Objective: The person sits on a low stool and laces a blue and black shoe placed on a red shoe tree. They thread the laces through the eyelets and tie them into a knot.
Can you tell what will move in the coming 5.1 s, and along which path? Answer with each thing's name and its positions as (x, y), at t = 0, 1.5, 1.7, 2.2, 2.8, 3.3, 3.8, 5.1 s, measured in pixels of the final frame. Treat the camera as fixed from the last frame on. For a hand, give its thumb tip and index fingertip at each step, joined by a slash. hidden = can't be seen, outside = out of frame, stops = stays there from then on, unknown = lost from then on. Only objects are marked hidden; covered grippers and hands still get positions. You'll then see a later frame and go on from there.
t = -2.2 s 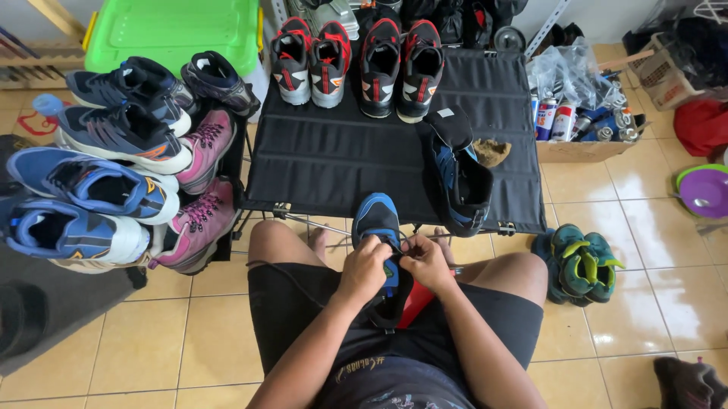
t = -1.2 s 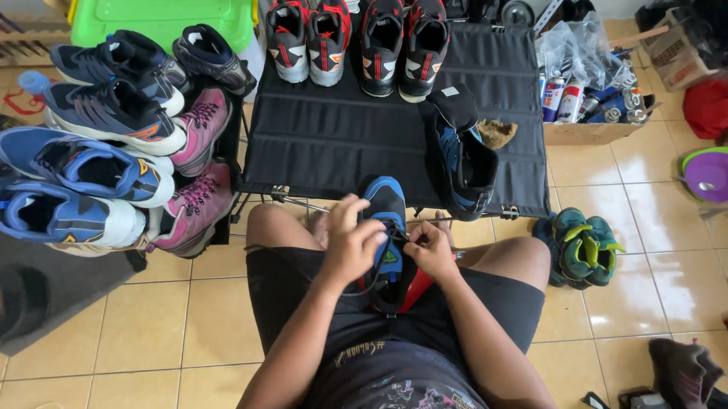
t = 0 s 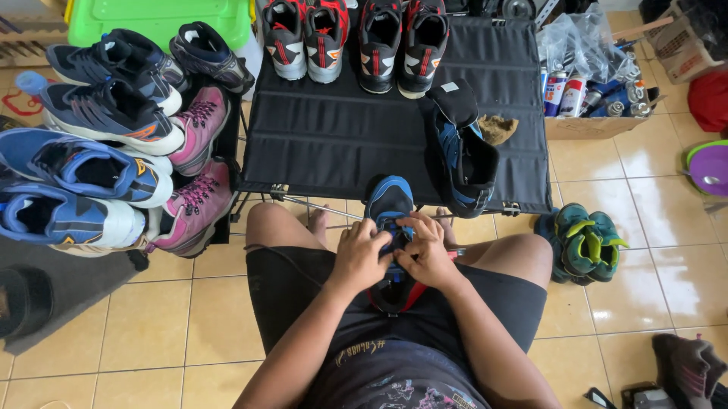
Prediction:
dark shoelace: (392, 233) (387, 232) (388, 230) (404, 241) (392, 234) (405, 236) (395, 229) (377, 227)
left hand: (393, 258)/(385, 249) (345, 203)/(344, 195) (335, 202)/(331, 198) (390, 220)/(394, 219) (385, 223)/(383, 226) (410, 242)/(407, 230) (352, 204)/(350, 199) (364, 240)/(366, 241)
right hand: (395, 255)/(404, 263) (451, 223)/(445, 219) (504, 225)/(500, 213) (442, 245)/(443, 233) (418, 243)/(419, 238) (418, 234)/(419, 232) (496, 215)/(499, 205) (379, 250)/(380, 240)

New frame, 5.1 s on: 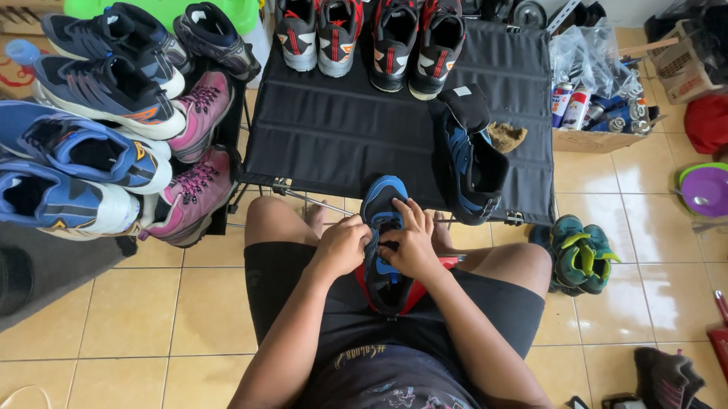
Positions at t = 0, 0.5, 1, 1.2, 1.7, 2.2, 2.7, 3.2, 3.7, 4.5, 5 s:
blue and black shoe: (387, 244) (387, 244) (395, 243) (397, 242) (396, 236) (392, 236) (391, 239) (383, 228) stops
dark shoelace: (380, 228) (380, 233) (393, 222) (396, 220) (404, 223) (391, 221) (390, 220) (396, 219) (381, 214) (406, 223) (409, 219)
left hand: (366, 241)/(368, 242) (372, 242)/(372, 241) (392, 262)/(387, 237) (383, 246)/(385, 236) (381, 231)/(381, 224) (381, 232)/(381, 224) (380, 232)/(382, 225) (370, 226)/(370, 219) (366, 223)/(368, 217) (363, 227)/(366, 217) (393, 235)/(401, 221)
right hand: (380, 252)/(381, 241) (380, 248)/(379, 242) (392, 245)/(392, 244) (396, 244)/(396, 244) (453, 237)/(452, 239) (386, 245)/(393, 234) (390, 241)/(391, 228) (456, 235)/(459, 237) (382, 231)/(386, 222) (484, 224)/(476, 222) (447, 224)/(443, 225)

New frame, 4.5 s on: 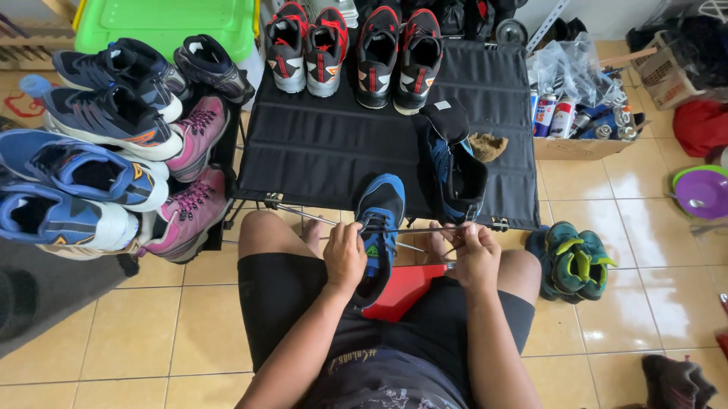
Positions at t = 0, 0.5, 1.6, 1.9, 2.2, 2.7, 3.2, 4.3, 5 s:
dark shoelace: (400, 229) (401, 224) (374, 226) (378, 228) (379, 229) (390, 226) (389, 228) (389, 237) (391, 235)
left hand: (358, 234)/(360, 224) (386, 241)/(393, 226) (293, 179)/(302, 183) (287, 195)/(251, 190) (411, 248)/(414, 234) (365, 225)/(373, 194) (386, 225)/(378, 210) (391, 262)/(388, 224) (392, 258)/(390, 221)
right hand: (476, 227)/(468, 225) (439, 228)/(435, 229) (422, 237)/(423, 223) (420, 234)/(415, 229) (410, 241)/(406, 234) (424, 236)/(421, 230) (420, 240)/(424, 241) (401, 259)/(402, 255) (403, 252)/(409, 247)

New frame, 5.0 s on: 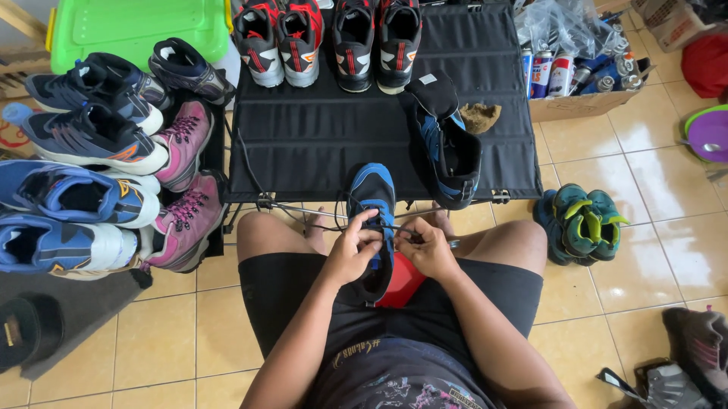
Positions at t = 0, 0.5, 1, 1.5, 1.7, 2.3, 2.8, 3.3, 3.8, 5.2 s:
dark shoelace: (380, 226) (379, 228) (368, 227) (342, 232) (334, 237) (364, 230) (363, 237) (369, 229) stops
left hand: (383, 249)/(378, 211) (378, 245)/(376, 209) (351, 229)/(350, 217) (215, 218)/(199, 213) (160, 230)/(146, 229) (371, 250)/(368, 248) (332, 242)/(332, 249) (350, 236)/(351, 218) (366, 231)/(363, 213) (364, 237)/(367, 232)
right hand: (395, 242)/(401, 236) (390, 245)/(393, 241) (382, 251)/(391, 245) (383, 254)/(395, 248) (383, 253)/(395, 247) (385, 252)/(391, 242) (392, 257)/(394, 238) (393, 255)/(396, 237) (380, 251)/(385, 245) (367, 238)/(368, 232)

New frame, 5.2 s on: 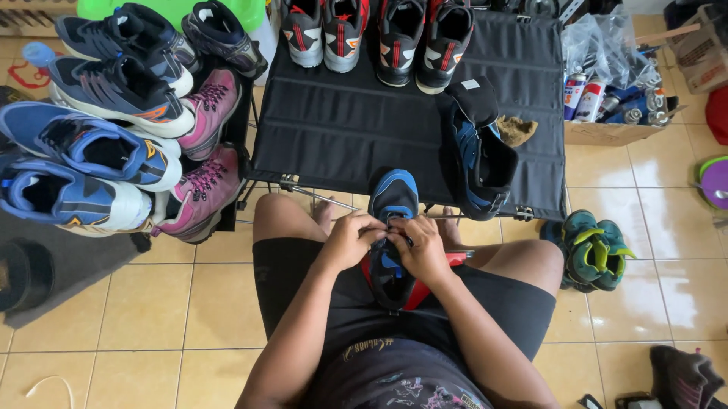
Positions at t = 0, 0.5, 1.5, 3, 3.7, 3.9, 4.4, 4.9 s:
dark shoelace: (389, 227) (380, 230) (380, 233) (435, 233) (399, 225) (397, 225) (403, 230) (404, 236)
left hand: (383, 234)/(387, 229) (370, 239)/(370, 239) (377, 245)/(374, 247) (379, 245)/(383, 229) (381, 245)/(377, 217) (380, 245)/(378, 218) (390, 257)/(382, 237) (404, 253)/(399, 257)
right hand: (387, 235)/(390, 230) (386, 258)/(389, 214) (388, 255)/(383, 217) (610, 243)/(645, 246) (409, 244)/(412, 234) (411, 245)/(415, 246) (426, 248)/(427, 253) (405, 261)/(419, 254)

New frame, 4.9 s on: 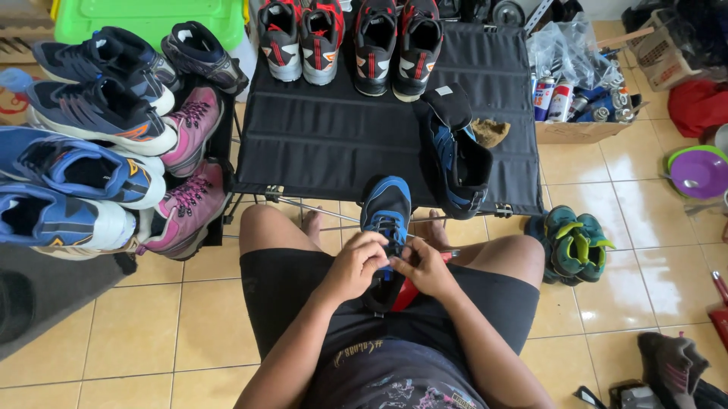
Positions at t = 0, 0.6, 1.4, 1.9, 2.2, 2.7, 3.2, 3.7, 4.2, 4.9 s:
dark shoelace: (388, 239) (381, 239) (385, 222) (395, 233) (393, 237) (393, 237) (391, 232) (408, 240) (416, 240) (389, 228)
left hand: (388, 255)/(384, 260) (334, 225)/(334, 229) (350, 217)/(347, 210) (405, 247)/(407, 239) (396, 249)/(394, 251) (400, 258)/(395, 257) (410, 258)/(399, 258) (403, 264)/(404, 241) (376, 253)/(379, 228) (389, 255)/(388, 240)
right hand: (391, 264)/(404, 256) (413, 258)/(425, 269) (469, 229)/(470, 227) (407, 250)/(403, 246) (401, 272)/(408, 258) (410, 269)/(409, 250) (413, 268)/(411, 250) (448, 244)/(449, 231) (597, 233)/(616, 239) (395, 250)/(394, 245)

